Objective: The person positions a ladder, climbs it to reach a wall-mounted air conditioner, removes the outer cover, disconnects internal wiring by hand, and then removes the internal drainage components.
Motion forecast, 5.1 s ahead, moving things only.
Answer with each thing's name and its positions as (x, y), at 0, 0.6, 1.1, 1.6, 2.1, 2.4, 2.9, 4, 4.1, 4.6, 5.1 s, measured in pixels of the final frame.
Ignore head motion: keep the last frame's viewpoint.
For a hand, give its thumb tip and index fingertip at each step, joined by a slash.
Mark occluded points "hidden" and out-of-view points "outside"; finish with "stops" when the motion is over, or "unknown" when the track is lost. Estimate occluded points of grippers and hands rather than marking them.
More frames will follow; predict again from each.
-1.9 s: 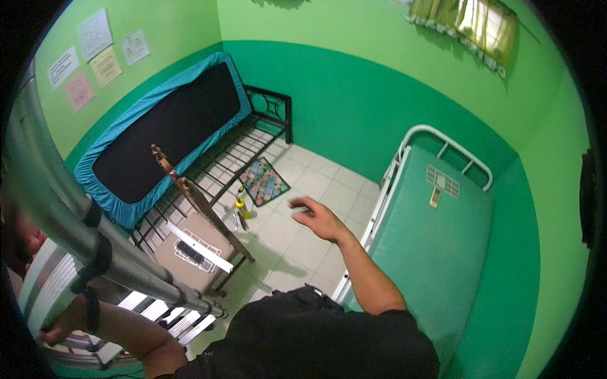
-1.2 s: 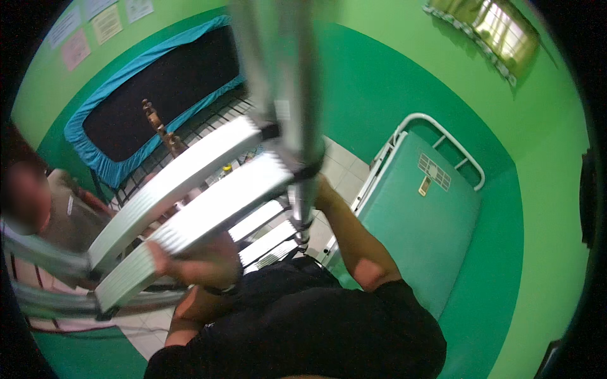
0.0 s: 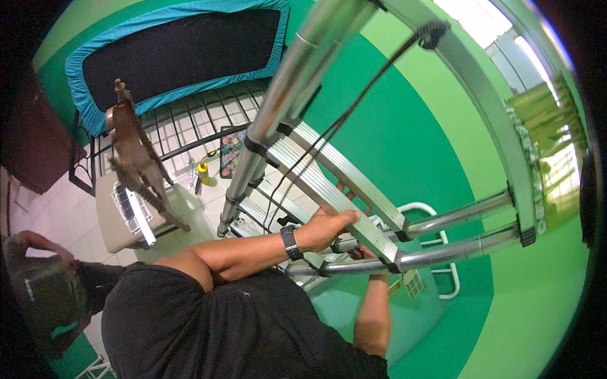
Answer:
aluminium telescopic stepladder: (327, 194) (339, 119) (344, 125) (342, 126) (348, 144) (355, 132) (342, 140) (350, 127) (351, 127) (352, 126) (337, 140)
left hand: (355, 216)/(344, 186) (356, 138)/(360, 140) (348, 132)/(349, 134) (344, 143)/(344, 150) (302, 42)/(306, 47) (328, 82)/(329, 85) (341, 101)/(334, 112) (354, 111)/(357, 119) (354, 111)/(356, 119) (342, 98)/(341, 110) (277, 109)/(278, 115)
right hand: (379, 230)/(369, 232) (372, 177)/(365, 184) (383, 163)/(382, 168) (377, 168)/(374, 177) (359, 175)/(356, 184) (373, 173)/(370, 185) (365, 194)/(374, 198) (320, 150)/(325, 146) (321, 149)/(325, 145) (324, 143)/(336, 138) (384, 204)/(381, 205)

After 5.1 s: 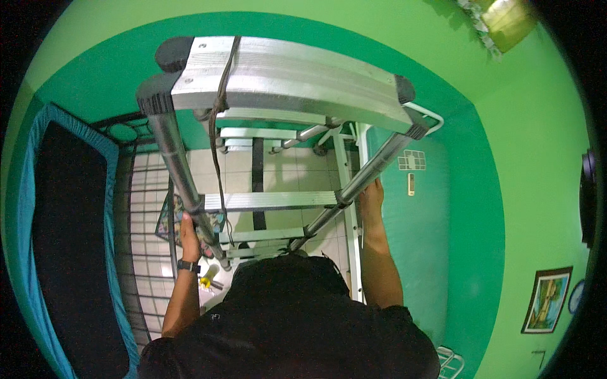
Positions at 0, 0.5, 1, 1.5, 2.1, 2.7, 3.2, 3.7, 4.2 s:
aluminium telescopic stepladder: (270, 171) (255, 166) (241, 151) (256, 155) (260, 159) (275, 163) (276, 158) stops
left hand: (189, 215)/(192, 208) (211, 236)/(205, 238) (254, 227)/(249, 231) (262, 225)/(256, 228) (252, 242)/(246, 244) unknown
right hand: (372, 174)/(367, 174) (309, 145)/(308, 129) (293, 129)/(286, 111) (294, 115)/(284, 106) (295, 117)/(285, 105) (387, 110)/(378, 108) (354, 52)/(355, 42) (353, 56)/(357, 60) (358, 57)/(361, 60)

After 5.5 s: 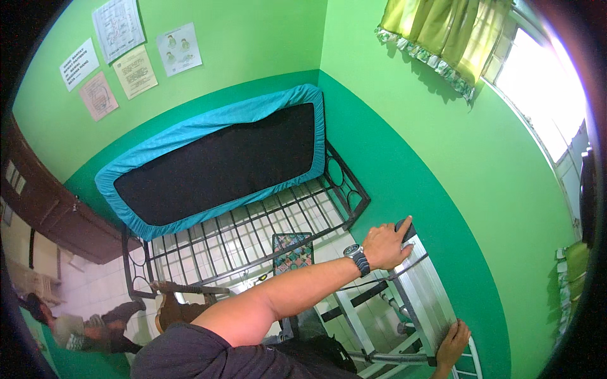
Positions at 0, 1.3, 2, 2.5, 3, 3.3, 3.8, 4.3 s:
left hand: (411, 247)/(409, 217) (395, 250)/(394, 215) (401, 256)/(399, 221) (408, 245)/(395, 217) (401, 248)/(384, 224) (327, 357)/(323, 324) (347, 354)/(334, 313) (365, 336)/(352, 294)
right hand: (457, 324)/(459, 322) (440, 326)/(448, 323) (437, 335)/(445, 329) (423, 325)/(428, 305) (438, 316)/(447, 295) (435, 314)/(446, 295) (435, 317)/(448, 295) (428, 324)/(442, 298)

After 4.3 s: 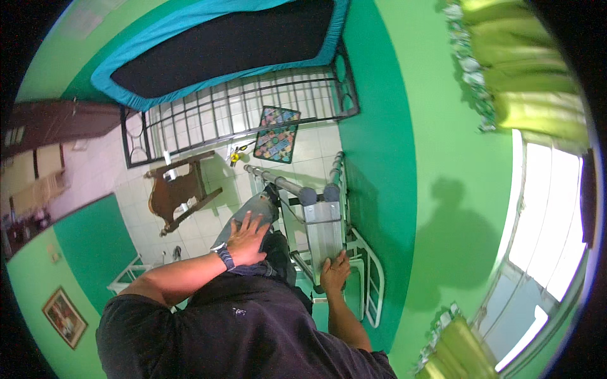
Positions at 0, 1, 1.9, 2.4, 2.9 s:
left hand: (264, 256)/(268, 224) (314, 211)/(318, 192) unknown
right hand: (327, 261)/(346, 250) (366, 268)/(376, 255) unknown

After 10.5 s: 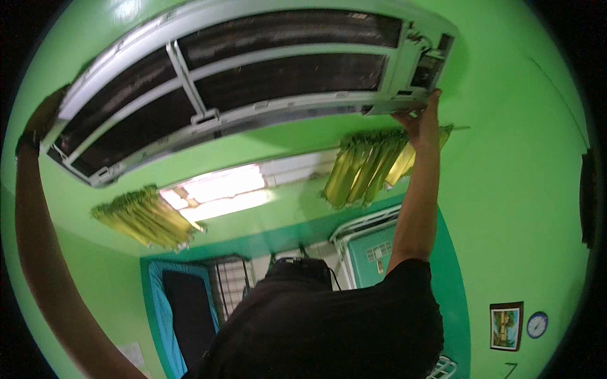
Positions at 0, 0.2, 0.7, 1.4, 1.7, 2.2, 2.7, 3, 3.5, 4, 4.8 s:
thin grey-white sheet panel: (299, 169) (299, 169) (299, 169) (299, 169) (299, 169) (299, 168) (290, 172) (290, 173) (266, 174) (243, 185) (234, 215)
right hand: (436, 92)/(414, 91) (440, 93)/(422, 89) (332, 204)/(335, 207) (335, 174)/(336, 175) (334, 172)/(338, 175) (332, 174)/(340, 176) (332, 174)/(339, 177) (332, 175)/(338, 178) (332, 175)/(337, 177) (333, 174)/(338, 178) (331, 174)/(337, 171)

